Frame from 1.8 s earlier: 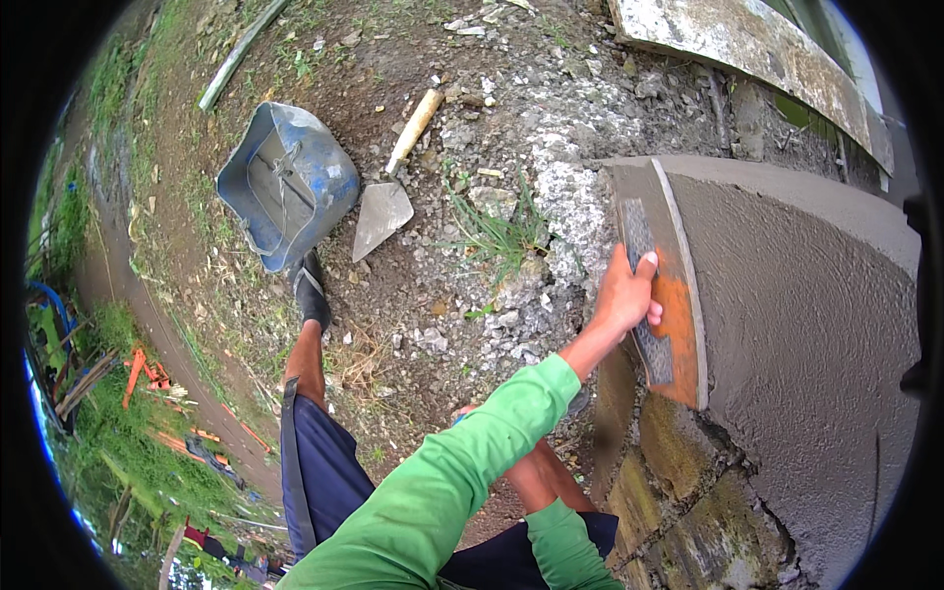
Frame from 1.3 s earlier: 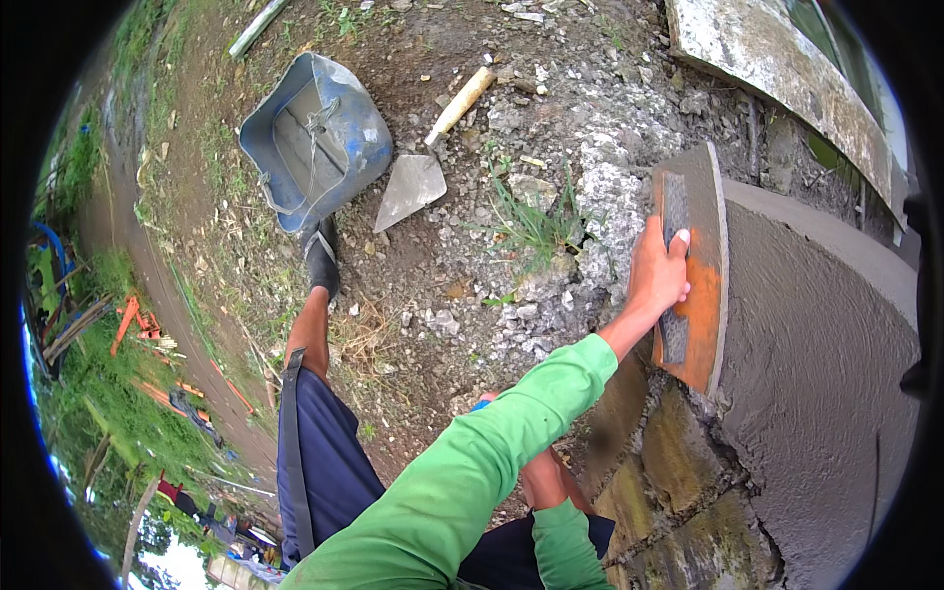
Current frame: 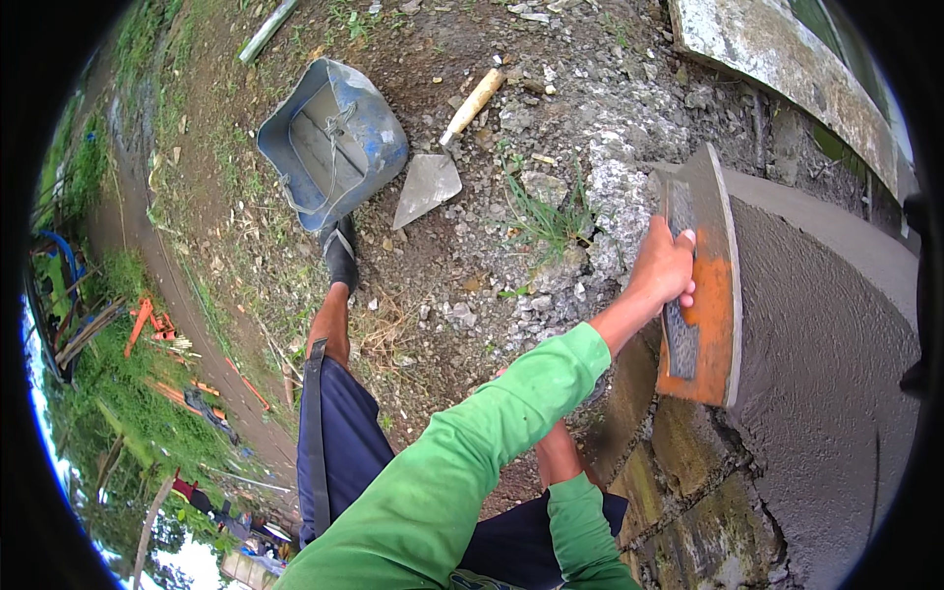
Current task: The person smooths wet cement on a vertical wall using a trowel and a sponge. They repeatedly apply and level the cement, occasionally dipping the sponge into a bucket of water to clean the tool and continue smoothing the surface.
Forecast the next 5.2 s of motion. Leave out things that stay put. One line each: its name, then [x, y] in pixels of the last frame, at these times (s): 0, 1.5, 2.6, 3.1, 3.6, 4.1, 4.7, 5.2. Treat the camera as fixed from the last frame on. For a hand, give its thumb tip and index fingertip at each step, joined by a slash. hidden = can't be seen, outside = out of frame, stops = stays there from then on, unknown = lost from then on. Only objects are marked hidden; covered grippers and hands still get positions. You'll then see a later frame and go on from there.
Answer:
orange rectangular plastering float: [696, 277] [697, 319] [700, 363] [700, 317] [709, 339] [747, 362] [800, 418] [750, 374]
blue sponge: hidden [457, 404] [450, 414] [438, 409] [428, 416] [428, 418] [438, 414] [429, 407]
left hand: [689, 227]/[677, 235] [699, 305]/[688, 300] [708, 361]/[696, 351] [702, 302]/[689, 297] [714, 327]/[703, 317] [751, 361]/[738, 349] [771, 432]/[790, 411] [717, 386]/[750, 371]
right hand: [510, 385]/[501, 387] [454, 415]/[461, 398] [448, 425]/[456, 402] [444, 420]/[447, 396] [436, 429]/[433, 403] [430, 431]/[432, 404] [439, 429]/[443, 404] [436, 418]/[433, 398]

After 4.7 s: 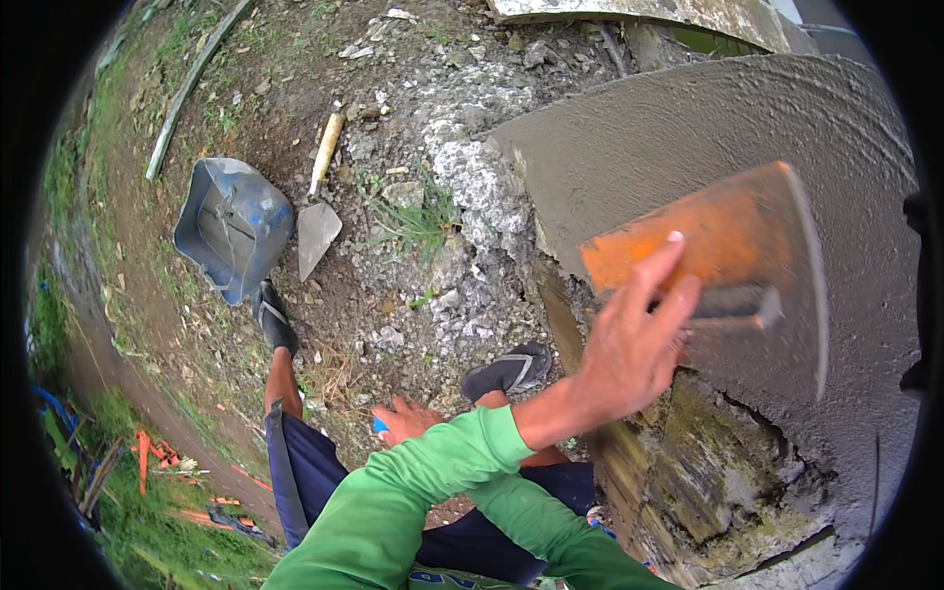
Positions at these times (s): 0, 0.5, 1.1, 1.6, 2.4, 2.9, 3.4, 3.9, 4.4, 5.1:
orange rectangular plastering float: [711, 280] [643, 269] [683, 305] [554, 225] [591, 216] [594, 199] [312, 308] [264, 316] [632, 475] [782, 281]
blue sponge: [379, 426] [369, 422] [373, 420] hidden hidden [375, 416] [369, 398] [236, 385] [223, 436] [267, 390]
left hand: [683, 313]/[689, 277] [615, 298]/[636, 264] [649, 330]/[674, 298] [552, 240]/[541, 216] [569, 243]/[584, 212] [588, 237]/[571, 197] [324, 335]/[327, 307] [244, 384]/[249, 363] [229, 437]/[227, 417] [270, 368]/[273, 372]
right hand: [384, 439]/[381, 416] [378, 430]/[372, 413] [376, 435]/[370, 409] [388, 428]/[379, 414] [391, 437]/[382, 414] [384, 430]/[387, 408] [375, 397]/[384, 377] [282, 354]/[282, 344] [636, 528]/[681, 489] [718, 311]/[709, 247]

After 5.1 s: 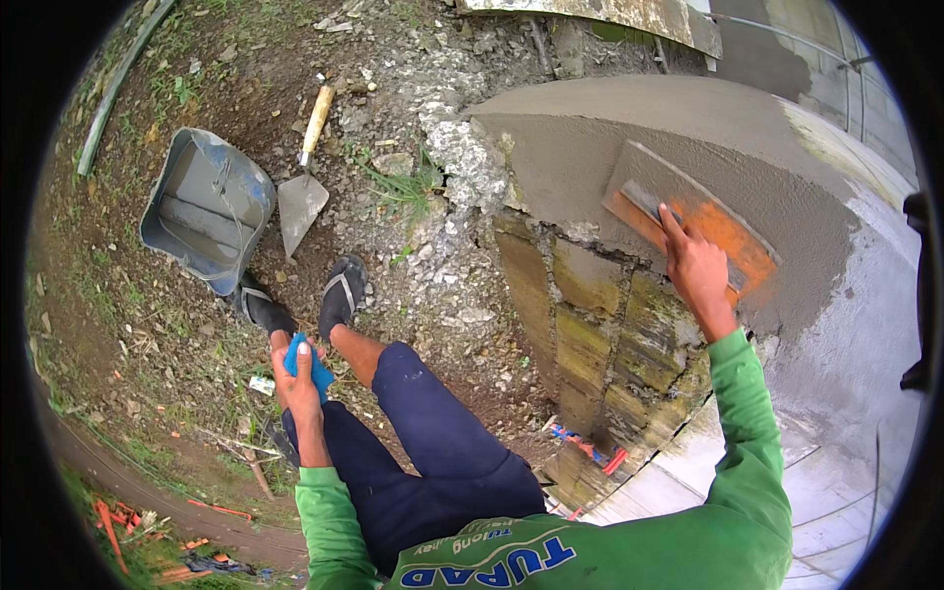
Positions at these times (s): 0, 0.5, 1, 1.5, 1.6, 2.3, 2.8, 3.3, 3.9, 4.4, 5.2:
orange rectangular plastering float: [690, 221] [653, 201] [607, 220] [603, 245] [598, 274] [621, 217] [677, 299] [644, 210] [620, 230] [631, 197] [595, 155]
blue sponge: [308, 366] [332, 364] [336, 354] [306, 358] [306, 344] [338, 302] [487, 227] [339, 331] [330, 326] [335, 322] [341, 319]
left hand: [311, 341]/[307, 346] [330, 345]/[326, 351] [337, 340]/[330, 346] [308, 353]/[296, 341] [312, 332]/[301, 322] [331, 283]/[341, 287] [483, 205]/[485, 222] [337, 311]/[337, 312] [335, 306]/[334, 307] [335, 302]/[334, 303] [340, 300]/[339, 300]
right hand: [658, 236]/[651, 205] [637, 225]/[628, 197] [595, 232]/[589, 207] [579, 259]/[576, 237] [581, 286]/[578, 262] [609, 246]/[605, 217] [674, 315]/[677, 280] [627, 233]/[618, 201] [607, 235]/[594, 209] [612, 213]/[598, 189] [582, 181]/[577, 161]

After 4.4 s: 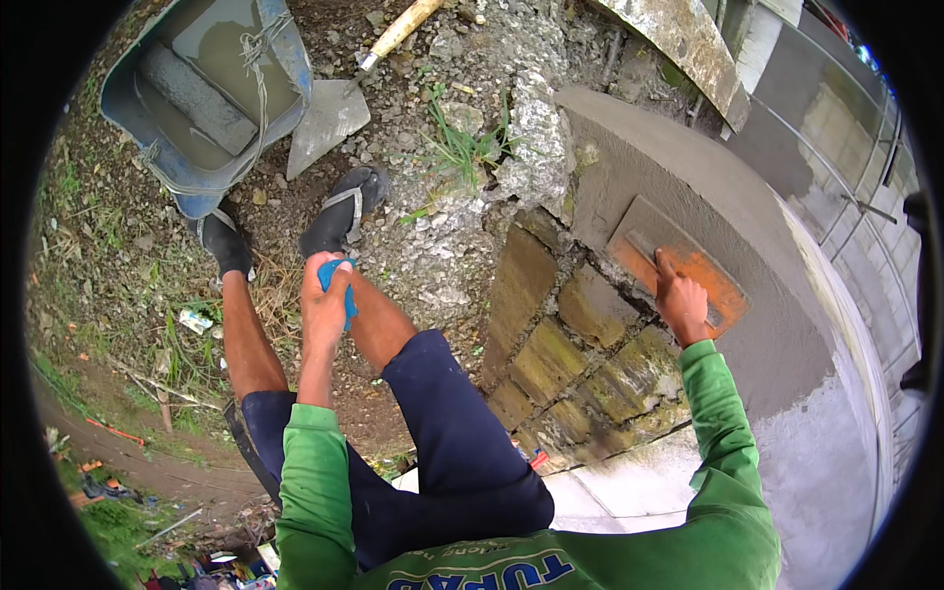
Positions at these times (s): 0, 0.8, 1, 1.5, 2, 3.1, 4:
orange rectangular plastering float: [677, 268] [665, 217] [650, 277] [603, 266] [419, 172] [450, 119] [660, 312]
blue sponge: [338, 288] [348, 287] [332, 283] [223, 144] [195, 65] [370, 35] [301, 264]
left hand: [347, 262]/[340, 261] [356, 263]/[349, 259] [343, 259]/[336, 256] [238, 144]/[215, 115] [208, 46]/[208, 33] [408, 4]/outside [305, 237]/[292, 228]
right hand: [655, 273]/[651, 246] [643, 232]/[644, 211] [633, 274]/[630, 252] [585, 270]/[593, 247] [428, 184]/[436, 163] [453, 118]/[455, 99] [649, 331]/[659, 306]

